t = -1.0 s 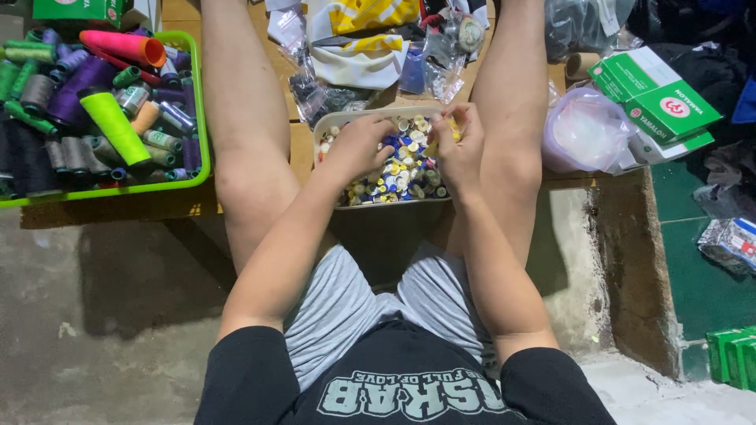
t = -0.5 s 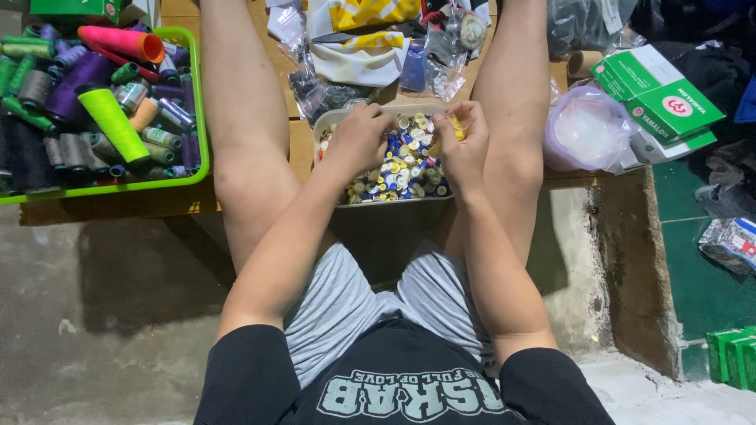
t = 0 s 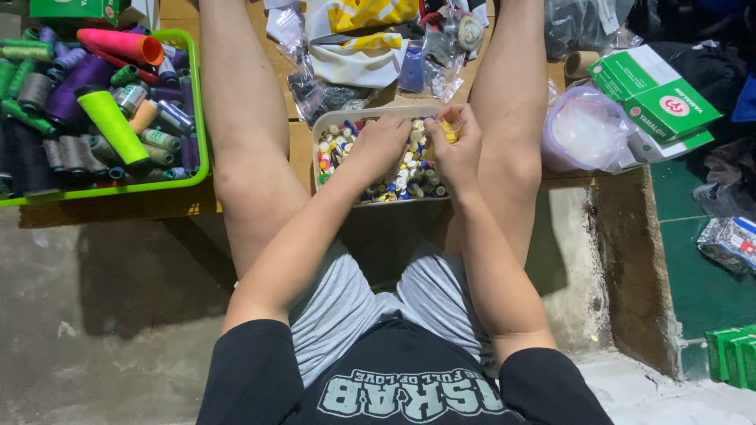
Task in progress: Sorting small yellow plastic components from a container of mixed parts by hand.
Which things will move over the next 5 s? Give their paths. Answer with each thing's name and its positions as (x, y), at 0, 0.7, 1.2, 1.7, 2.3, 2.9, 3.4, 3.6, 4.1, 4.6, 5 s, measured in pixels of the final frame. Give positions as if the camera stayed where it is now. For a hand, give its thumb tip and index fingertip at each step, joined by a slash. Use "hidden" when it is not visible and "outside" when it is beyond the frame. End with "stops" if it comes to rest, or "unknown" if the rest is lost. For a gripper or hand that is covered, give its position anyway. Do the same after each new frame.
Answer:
small clear bag of yellow buttons: (445, 132) (437, 137) (433, 138) (443, 134) (443, 133) (447, 127) (418, 136) (404, 139) (398, 143) stops
left hand: (405, 147)/(406, 131) (372, 147)/(384, 141) (379, 179)/(378, 151) (372, 142)/(380, 132) (409, 193)/(409, 161) (364, 143)/(379, 123) (415, 135)/(412, 122) (405, 127)/(403, 114) (405, 124)/(404, 120) (403, 123)/(403, 120) (395, 124)/(398, 125)
right hand: (430, 119)/(440, 117) (420, 125)/(427, 122) (415, 129)/(422, 127) (426, 121)/(433, 119) (429, 120)/(436, 117) (429, 139)/(446, 107) (429, 132)/(418, 113) (414, 130)/(407, 109) (411, 129)/(409, 129) (416, 125)/(412, 115) (408, 129)/(405, 127)

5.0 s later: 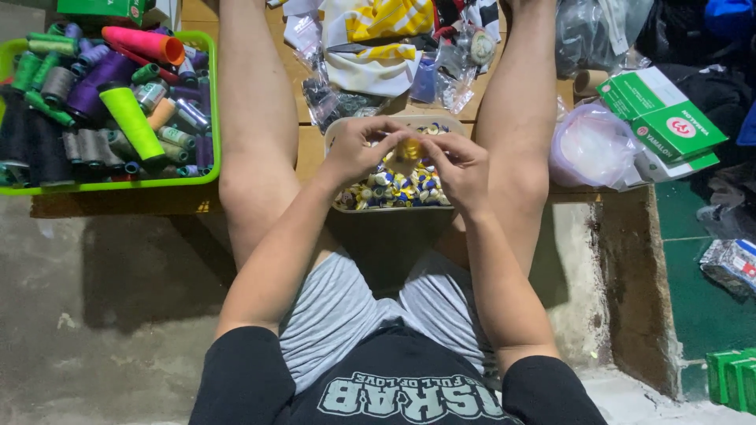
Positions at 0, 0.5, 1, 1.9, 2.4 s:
small clear bag of yellow buttons: (409, 149) (423, 76) (395, 91) stops
left hand: (408, 131)/(411, 132) (377, 109)/(378, 112) (377, 111)/(377, 113) (382, 121)/(379, 123) (381, 119)/(379, 123)
right hand: (421, 137)/(417, 134) (438, 64)/(437, 73) (409, 71)/(405, 58) (429, 70)/(428, 48) (441, 75)/(438, 75)

